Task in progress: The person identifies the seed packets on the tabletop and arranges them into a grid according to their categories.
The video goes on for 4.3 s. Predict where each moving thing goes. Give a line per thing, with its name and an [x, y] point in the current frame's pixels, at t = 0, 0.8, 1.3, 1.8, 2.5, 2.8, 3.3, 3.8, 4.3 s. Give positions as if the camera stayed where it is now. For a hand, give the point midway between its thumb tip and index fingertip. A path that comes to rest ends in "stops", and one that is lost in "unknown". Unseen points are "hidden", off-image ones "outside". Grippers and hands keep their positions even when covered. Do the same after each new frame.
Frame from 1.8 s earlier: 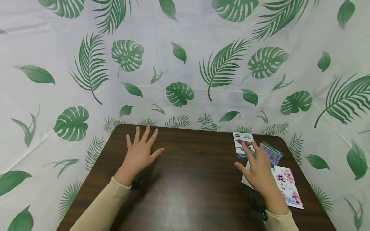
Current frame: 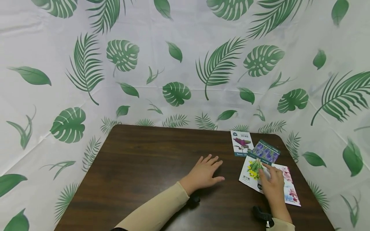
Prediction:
yellow flower seed packet: [254, 171] [255, 171] [251, 168] [244, 171] [230, 169] [220, 166] [211, 165] [206, 163] [203, 161]
pink blossom seed packet: [283, 184] [281, 181] [278, 177] [277, 176] [276, 174] [274, 173] stops
left hand: [225, 170] [244, 181] [246, 185] [238, 183] [230, 179] [221, 179] [214, 176] [208, 175] [206, 172]
right hand: [263, 167] [270, 171] [269, 173] [266, 175] [267, 173] [265, 173] [264, 174] stops

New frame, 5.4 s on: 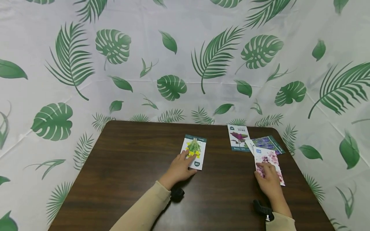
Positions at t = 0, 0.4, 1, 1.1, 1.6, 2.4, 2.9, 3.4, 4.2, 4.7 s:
yellow flower seed packet: [193, 151] [181, 145] [167, 140] [166, 139] [164, 137] stops
pink blossom seed packet: [269, 166] [269, 166] [269, 166] [269, 166] [268, 166] [267, 166] [260, 163] [250, 160] [233, 158] [222, 158]
left hand: [198, 162] [188, 155] [174, 149] [172, 149] [167, 144] [171, 146] stops
right hand: [258, 168] [257, 168] [257, 168] [257, 168] [257, 168] [257, 167] [252, 167] [247, 167] [230, 168] [222, 168]

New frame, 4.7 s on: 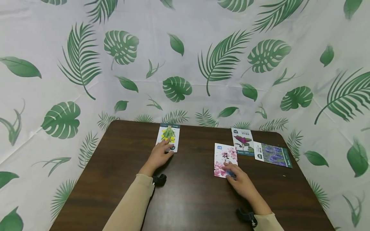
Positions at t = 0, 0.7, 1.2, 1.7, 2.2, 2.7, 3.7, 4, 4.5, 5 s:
pink blossom seed packet: [226, 160] [209, 150] [201, 145] [202, 144] [200, 140] stops
right hand: [225, 171] [210, 159] [204, 153] [207, 153] [203, 152] [203, 152] [222, 143] [233, 143] [242, 145] [237, 147]

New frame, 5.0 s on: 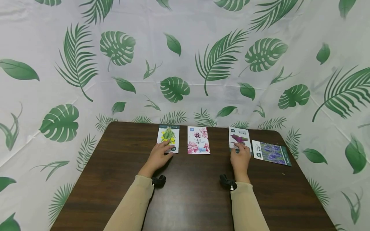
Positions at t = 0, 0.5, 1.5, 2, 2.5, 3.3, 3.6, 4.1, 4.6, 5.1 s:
magenta leaf seed packet: [240, 141] [233, 145] [228, 156] [229, 163] [224, 170] [209, 178] [199, 179] [185, 177] [173, 180] [170, 182]
right hand: [236, 146] [233, 149] [229, 156] [230, 162] [226, 169] [209, 176] [200, 177] [185, 175] [176, 175] [176, 179]

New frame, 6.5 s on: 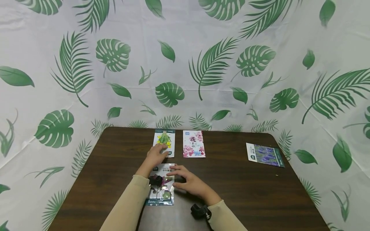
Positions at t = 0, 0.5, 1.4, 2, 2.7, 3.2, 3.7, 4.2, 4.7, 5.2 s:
right hand: [172, 179] [185, 168] [217, 153] [240, 150] [278, 153] [274, 152] [267, 152] [257, 153] [254, 155] [252, 157]

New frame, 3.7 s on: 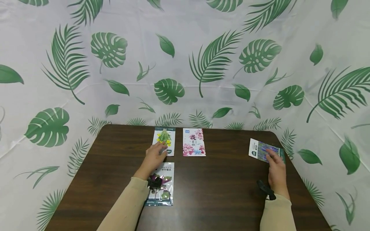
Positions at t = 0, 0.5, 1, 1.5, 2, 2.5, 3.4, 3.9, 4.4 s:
lavender seed packet: [267, 151] [265, 152] [261, 153] [260, 154] [257, 156] [257, 160] [250, 163] [244, 165] [233, 167]
right hand: [270, 152] [259, 153] [256, 154] [254, 156] [255, 156] [254, 157] [248, 157] [242, 158] [230, 161]

